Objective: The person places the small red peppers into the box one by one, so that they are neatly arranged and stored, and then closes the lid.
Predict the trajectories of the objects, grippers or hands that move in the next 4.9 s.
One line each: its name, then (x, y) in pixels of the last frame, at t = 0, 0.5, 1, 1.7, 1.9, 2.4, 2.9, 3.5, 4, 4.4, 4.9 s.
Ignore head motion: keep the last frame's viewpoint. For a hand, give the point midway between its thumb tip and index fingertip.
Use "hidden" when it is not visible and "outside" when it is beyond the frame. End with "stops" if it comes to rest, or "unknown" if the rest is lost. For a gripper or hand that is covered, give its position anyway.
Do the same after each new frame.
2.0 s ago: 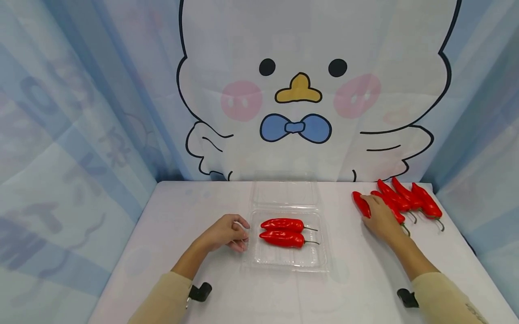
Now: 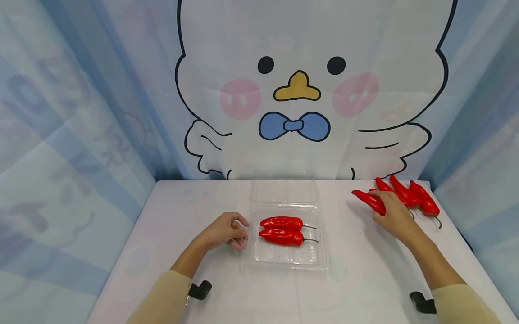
red chili pepper: (371, 202) (371, 202) (363, 204) (344, 205) (339, 207) (316, 211) (300, 218) (287, 228) (281, 235) (282, 240) (281, 243)
right hand: (371, 205) (371, 205) (364, 206) (347, 210) (342, 212) (320, 214) (304, 221) (293, 230) (287, 237) (286, 241) (284, 244)

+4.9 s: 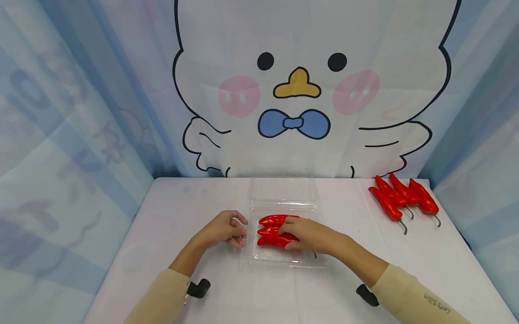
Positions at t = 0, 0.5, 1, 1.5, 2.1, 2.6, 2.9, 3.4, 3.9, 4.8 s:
right hand: (284, 242) (285, 245) (287, 247) (287, 246) (292, 243) (305, 232) (320, 224) (349, 215) (371, 207) (386, 204)

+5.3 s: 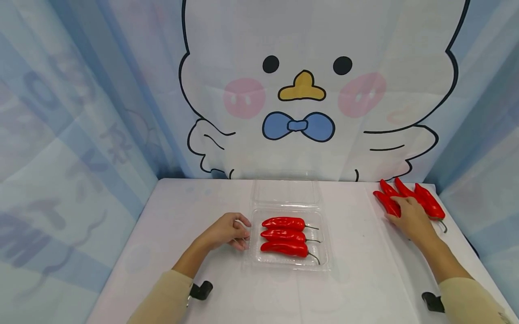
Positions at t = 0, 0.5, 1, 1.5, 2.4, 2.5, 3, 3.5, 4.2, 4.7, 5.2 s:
red chili pepper: (390, 205) (389, 207) (388, 207) (387, 209) (389, 211) (388, 211) (378, 209) (362, 208) (341, 208) (318, 215) (301, 229)
right hand: (389, 210) (388, 212) (388, 213) (389, 215) (390, 215) (390, 214) (380, 215) (367, 214) (346, 213) (324, 220) (308, 233)

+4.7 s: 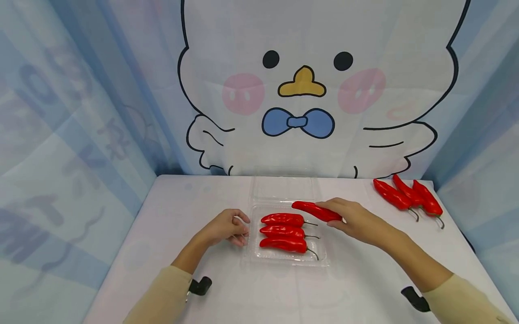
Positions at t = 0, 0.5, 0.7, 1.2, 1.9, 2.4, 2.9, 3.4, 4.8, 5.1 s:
red chili pepper: (318, 212) (301, 225) (294, 233) (284, 244) (280, 250) stops
right hand: (323, 217) (307, 230) (302, 237) (292, 246) (288, 253) (283, 252) (284, 253) (285, 252) stops

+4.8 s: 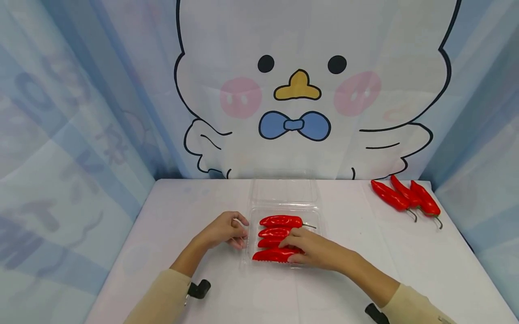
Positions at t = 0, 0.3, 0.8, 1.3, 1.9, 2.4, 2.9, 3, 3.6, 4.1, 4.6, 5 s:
right hand: (286, 255) (286, 254) (306, 233) (340, 211) (373, 196) (387, 192) (386, 195) (387, 196) (385, 201) stops

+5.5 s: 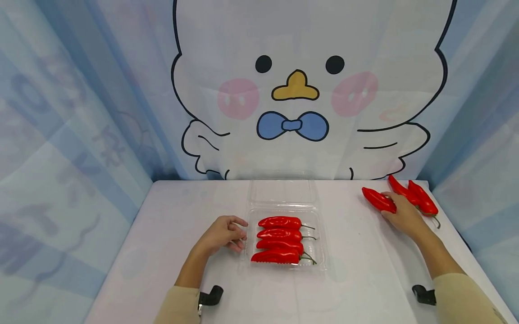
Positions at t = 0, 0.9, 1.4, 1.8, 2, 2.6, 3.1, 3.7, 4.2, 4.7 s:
plump red chili pepper: (379, 201) (366, 203) (343, 203) (321, 205) (312, 206) (289, 212) (280, 216) (275, 219) stops
right hand: (382, 204) (369, 207) (346, 206) (326, 207) (317, 208) (295, 213) (286, 216) (280, 219) stops

